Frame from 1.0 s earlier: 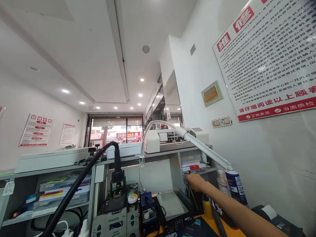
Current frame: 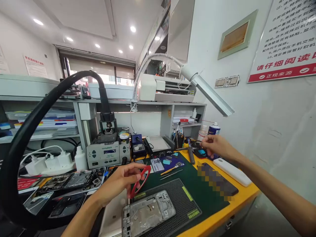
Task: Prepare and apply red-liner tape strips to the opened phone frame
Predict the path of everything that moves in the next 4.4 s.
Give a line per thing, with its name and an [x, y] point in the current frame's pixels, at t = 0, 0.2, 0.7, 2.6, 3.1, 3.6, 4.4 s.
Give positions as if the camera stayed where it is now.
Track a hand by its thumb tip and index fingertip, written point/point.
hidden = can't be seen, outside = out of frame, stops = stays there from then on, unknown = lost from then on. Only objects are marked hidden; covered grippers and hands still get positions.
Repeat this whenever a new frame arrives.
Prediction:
red tape roll: [140, 182] [140, 180] [140, 181] [142, 193] [147, 188] [144, 187] [148, 186]
black-handled scissors: [197, 143] [189, 166] [183, 178] [182, 168] stops
right hand: [199, 144]/[202, 147] [197, 169]/[201, 173] [187, 191]/[187, 193] [163, 190]/[161, 186] [164, 185]/[163, 181] [163, 185]/[160, 178] [159, 184]/[158, 179]

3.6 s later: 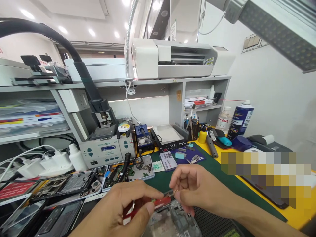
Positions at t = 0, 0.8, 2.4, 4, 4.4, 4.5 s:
red tape roll: [151, 206] [155, 205] [157, 206] [159, 210] stops
right hand: [180, 202]/[174, 190] [174, 201]/[171, 191] [171, 201]/[168, 188] [174, 212]/[169, 195] stops

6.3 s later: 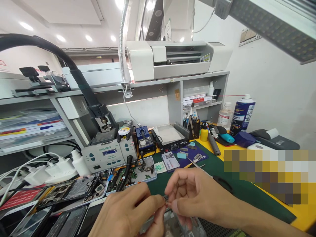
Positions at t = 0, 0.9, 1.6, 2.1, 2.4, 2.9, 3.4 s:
red tape roll: [158, 213] [158, 214] [161, 209] [157, 206] [154, 204] [149, 201] [144, 209]
black-handled scissors: [211, 175] [211, 175] [211, 175] [211, 175] [211, 175] [216, 183] [213, 181]
right hand: [173, 212]/[169, 197] [174, 210]/[168, 196] [175, 210]/[170, 194] [179, 208]/[171, 194] [183, 206]/[171, 194] [207, 170]/[205, 171] [220, 187]/[229, 191]

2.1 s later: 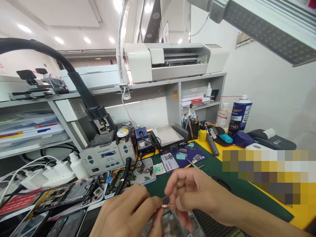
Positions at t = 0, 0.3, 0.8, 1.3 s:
red tape roll: [155, 208] [152, 206] [148, 203] [142, 211]
black-handled scissors: [210, 176] [210, 176] [214, 184] [212, 182]
right hand: [178, 210]/[169, 196] [181, 208]/[169, 196] [205, 171]/[204, 172] [219, 187]/[227, 192]

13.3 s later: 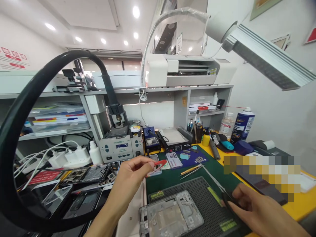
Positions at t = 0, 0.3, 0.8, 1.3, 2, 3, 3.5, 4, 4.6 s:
red tape roll: [155, 167] [148, 163] [148, 165] [146, 162] [149, 164] [149, 163] [148, 162] [148, 163] [156, 174]
black-handled scissors: [222, 190] [220, 185] [213, 191] hidden hidden hidden hidden hidden hidden
left hand: [155, 161]/[156, 168] [153, 164]/[153, 162] [151, 167]/[154, 164] [148, 161]/[150, 159] [152, 163]/[153, 162] [149, 161]/[154, 164] [148, 161]/[152, 164] [148, 160]/[152, 164] [160, 174]/[162, 175]
right hand: [227, 199]/[236, 204] [232, 192]/[236, 193] [205, 187]/[212, 191] [158, 193]/[163, 194] [155, 192]/[160, 193] [155, 192]/[155, 189] [157, 191]/[159, 189] [156, 192]/[159, 190] [178, 165]/[179, 167]

